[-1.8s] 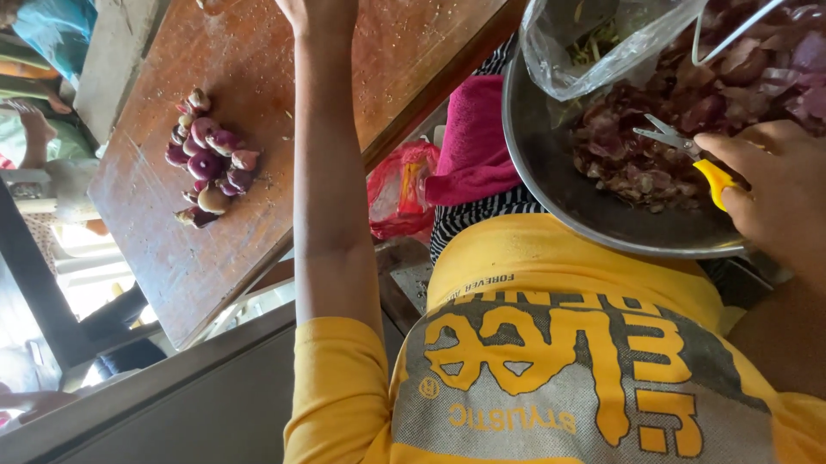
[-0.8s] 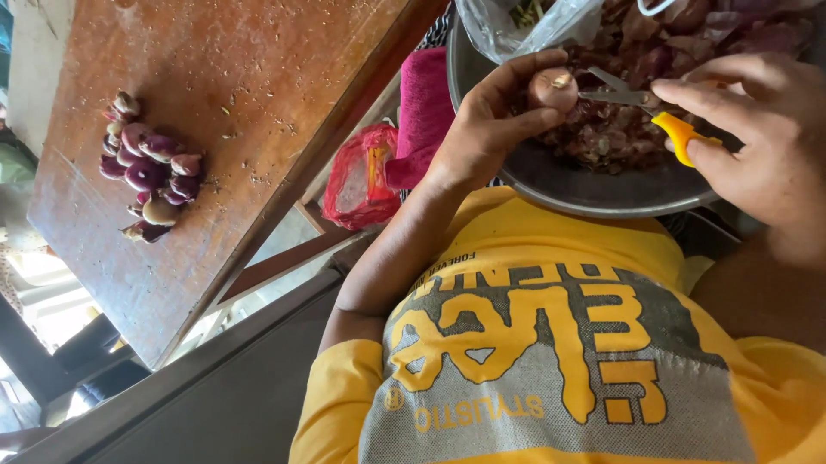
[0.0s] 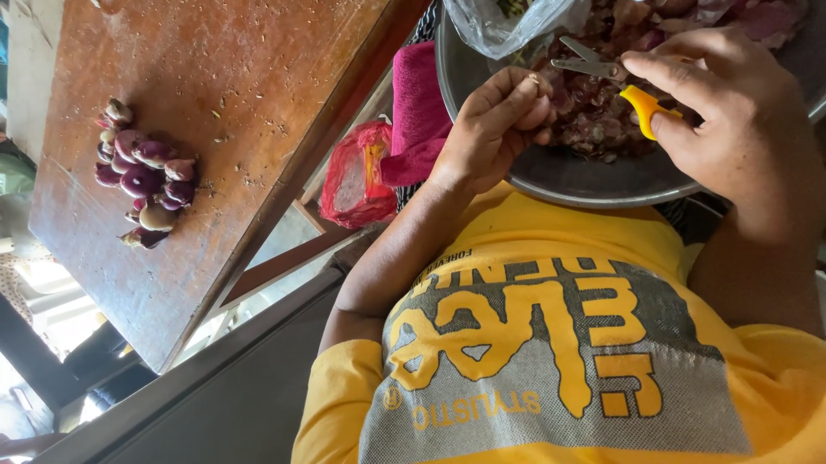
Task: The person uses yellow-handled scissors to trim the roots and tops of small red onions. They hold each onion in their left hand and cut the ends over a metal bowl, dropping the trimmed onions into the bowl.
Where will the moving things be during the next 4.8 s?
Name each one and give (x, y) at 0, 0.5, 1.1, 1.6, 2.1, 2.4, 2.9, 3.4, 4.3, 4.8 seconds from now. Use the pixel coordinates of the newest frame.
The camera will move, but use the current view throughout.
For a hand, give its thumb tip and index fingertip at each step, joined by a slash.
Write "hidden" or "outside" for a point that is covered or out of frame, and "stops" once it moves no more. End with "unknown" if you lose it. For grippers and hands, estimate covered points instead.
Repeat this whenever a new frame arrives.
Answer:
yellow-handled scissors: (627, 80) (642, 97) (602, 117) (604, 137) (612, 129) (640, 121) (664, 83) (641, 95) (619, 106) (621, 104)
small red onion: (533, 106) (540, 94) (551, 112) (553, 131) (557, 128) (552, 120) (545, 114) (543, 90) (549, 103) (545, 108)
left hand: (531, 87)/(542, 94) (535, 107)/(541, 65) (555, 131)/(571, 87) (558, 153)/(570, 126) (558, 146)/(578, 101) (552, 130)/(560, 92) (552, 105)/(554, 91) (517, 91)/(543, 56) (531, 107)/(555, 71) (525, 98)/(564, 80)
right hand: (661, 89)/(634, 54) (671, 108)/(643, 74) (630, 133)/(600, 93) (637, 139)/(591, 116) (638, 129)/(605, 110) (661, 125)/(638, 92) (704, 102)/(665, 54) (676, 100)/(641, 69) (650, 90)/(616, 82) (629, 82)/(616, 84)

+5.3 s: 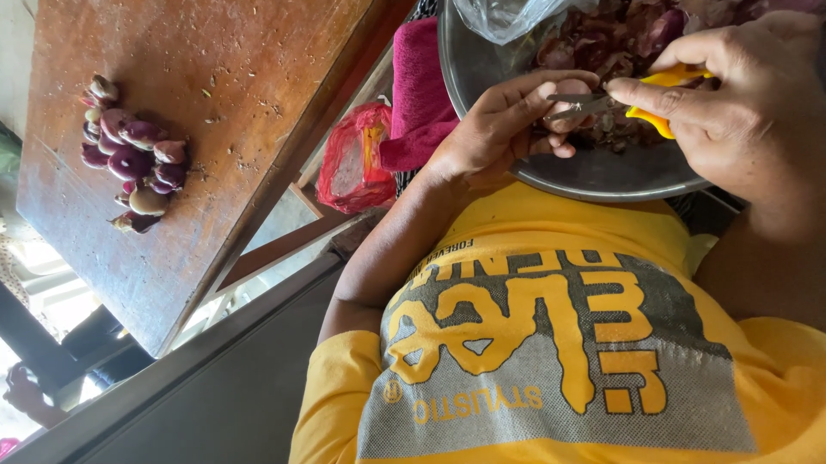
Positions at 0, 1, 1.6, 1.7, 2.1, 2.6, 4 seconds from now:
yellow-handled scissors: (625, 103) (645, 88) (638, 90) (638, 89) (647, 81) (639, 86) (640, 85)
small red onion: (567, 104) (560, 100) (557, 84) (557, 82) (554, 82) (551, 81) (551, 74)
left hand: (551, 90)/(588, 78) (539, 82)/(578, 61) (546, 104)/(566, 47) (547, 104)/(564, 47) (549, 110)/(554, 53) (553, 106)/(554, 51) (562, 107)/(553, 35)
right hand: (630, 82)/(615, 84) (661, 57)/(641, 65) (652, 60)/(635, 68) (643, 64)/(634, 69) (687, 53)/(648, 57) (651, 59)/(634, 64) (661, 54)/(636, 60)

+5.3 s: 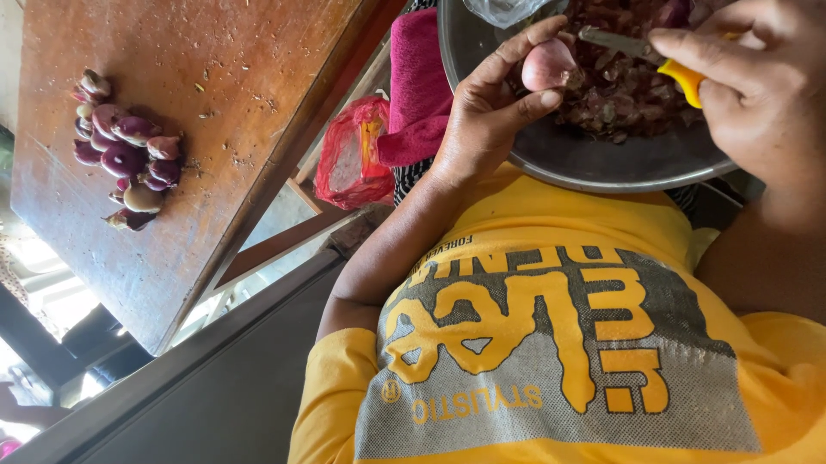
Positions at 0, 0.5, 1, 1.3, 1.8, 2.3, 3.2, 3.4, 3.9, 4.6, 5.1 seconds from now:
yellow-handled scissors: (659, 58) (641, 79) (653, 69) (644, 80) (658, 65) (635, 88) (644, 83) (632, 95) (629, 99) (628, 100) (644, 77)
small red onion: (549, 67) (546, 66) (550, 61) (552, 67) (554, 68) (549, 69) (552, 74) (544, 79) (542, 84) (549, 90) (543, 75)
left hand: (559, 98)/(552, 24) (560, 97)/(552, 30) (556, 87)/(545, 27) (539, 77)/(562, 38) (532, 73)/(564, 44) (530, 73)/(561, 47) (533, 72)/(565, 58) (524, 65)/(560, 66) (533, 68)/(554, 82) (542, 73)/(559, 83) (523, 56)/(554, 55)
right hand: (697, 47)/(660, 34) (668, 59)/(638, 49) (686, 47)/(651, 41) (673, 55)/(641, 49) (682, 44)/(659, 39) (685, 45)/(630, 59) (665, 49)/(639, 56) (650, 65)/(625, 65) (651, 63)/(619, 76) (652, 60)/(622, 77) (671, 51)/(641, 51)

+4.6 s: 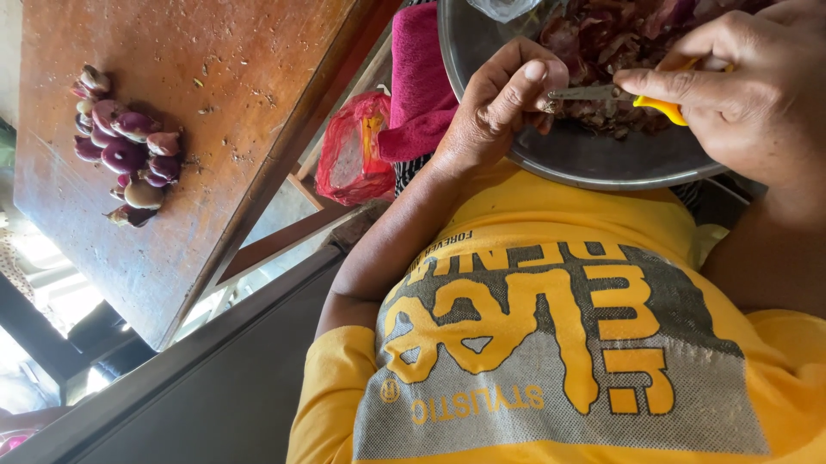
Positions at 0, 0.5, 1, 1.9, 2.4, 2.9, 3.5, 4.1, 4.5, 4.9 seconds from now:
yellow-handled scissors: (630, 94) (646, 70) (642, 63) (643, 66) (645, 66) (647, 62) (642, 66) (647, 69) (641, 70) (638, 68)
small red onion: (547, 84) (541, 68) (549, 55) (549, 60) (546, 56) (546, 59) stops
left hand: (540, 66)/(558, 77) (521, 49)/(552, 48) (533, 57)/(558, 18) (535, 61)/(560, 29) (522, 54)/(550, 24) (532, 60)/(547, 39) (532, 61)/(544, 37) stops
right hand: (655, 53)/(623, 71) (674, 43)/(642, 43) (670, 31)/(642, 34) (660, 38)/(642, 40) (695, 40)/(648, 34) (662, 37)/(648, 33) (672, 40)/(640, 39) (655, 41)/(641, 43) (662, 35)/(634, 47) (680, 44)/(639, 40)

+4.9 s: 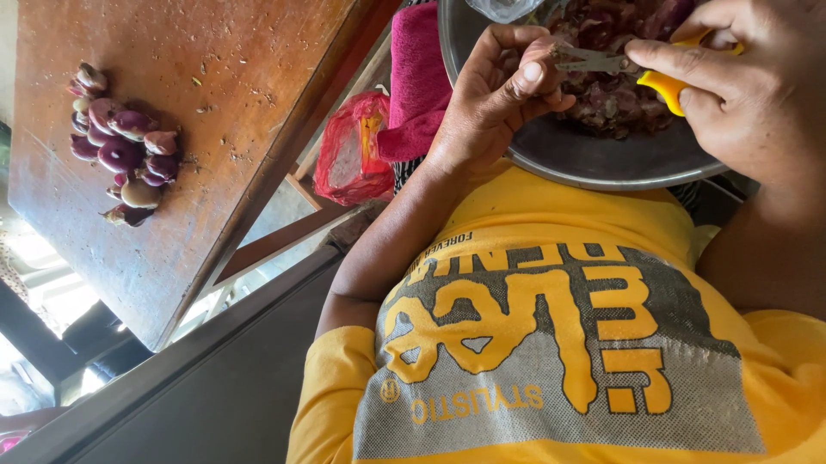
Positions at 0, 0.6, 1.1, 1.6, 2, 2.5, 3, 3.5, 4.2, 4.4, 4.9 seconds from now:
yellow-handled scissors: (638, 70) (637, 68) (642, 69) (641, 67) (634, 71) (635, 74) (633, 75) (625, 80) (653, 45) (641, 64) (622, 87)
small red onion: (542, 62) (549, 66) (545, 65) (544, 63) (542, 62) (542, 61) (538, 61) (529, 64) (543, 65) (540, 67) (528, 84)
left hand: (536, 67)/(541, 43) (543, 73)/(546, 45) (535, 75)/(540, 45) (530, 71)/(540, 44) (545, 83)/(535, 38) (558, 88)/(525, 38) (557, 87)/(521, 38) (558, 85)/(513, 42) (559, 89)/(535, 39) (518, 65)/(550, 30) (511, 52)/(565, 64)
right hand: (679, 46)/(639, 41) (666, 48)/(635, 46) (657, 58)/(643, 40) (661, 40)/(644, 40) (646, 56)/(631, 46) (682, 40)/(631, 49) (675, 40)/(628, 54) (668, 63)/(624, 55) (706, 50)/(656, 24) (688, 50)/(647, 31) (654, 52)/(617, 65)

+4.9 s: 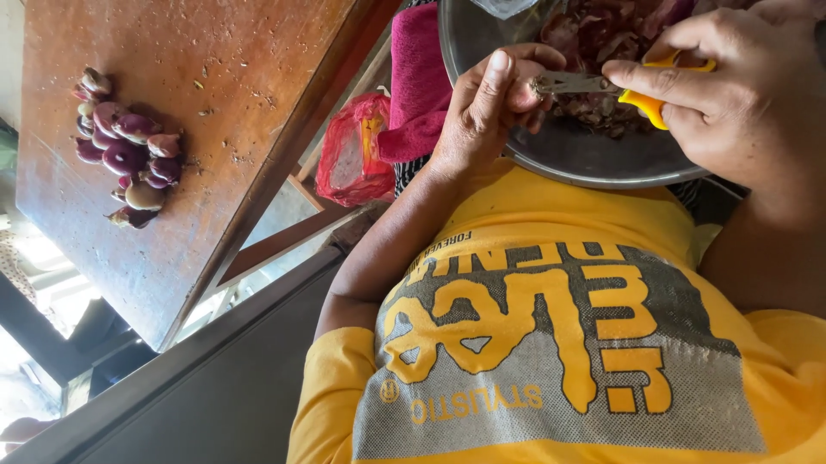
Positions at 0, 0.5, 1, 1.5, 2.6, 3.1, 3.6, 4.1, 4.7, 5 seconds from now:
yellow-handled scissors: (618, 88) (616, 88) (620, 83) (620, 82) (620, 83) (625, 82) (626, 77) (624, 77) (635, 66) (631, 69)
small red onion: (524, 85) (524, 86) (526, 75) (522, 77) (527, 78) (527, 71) (527, 70) (525, 67) (529, 56) (533, 60)
left hand: (506, 54)/(561, 65) (506, 54)/(562, 65) (503, 55)/(551, 44) (501, 53)/(547, 50) (509, 53)/(555, 49) (507, 50)/(550, 44) (511, 55)/(548, 39) (511, 58)/(544, 30) (517, 65)/(530, 19) (534, 77)/(542, 22)
right hand: (651, 52)/(614, 65) (647, 69)/(615, 63) (651, 53)/(620, 59) (664, 49)/(614, 61) (652, 48)/(616, 63) (649, 54)/(623, 61) (653, 38)/(619, 54) (644, 44)/(620, 57) (662, 41)/(632, 38) (667, 35)/(627, 45)

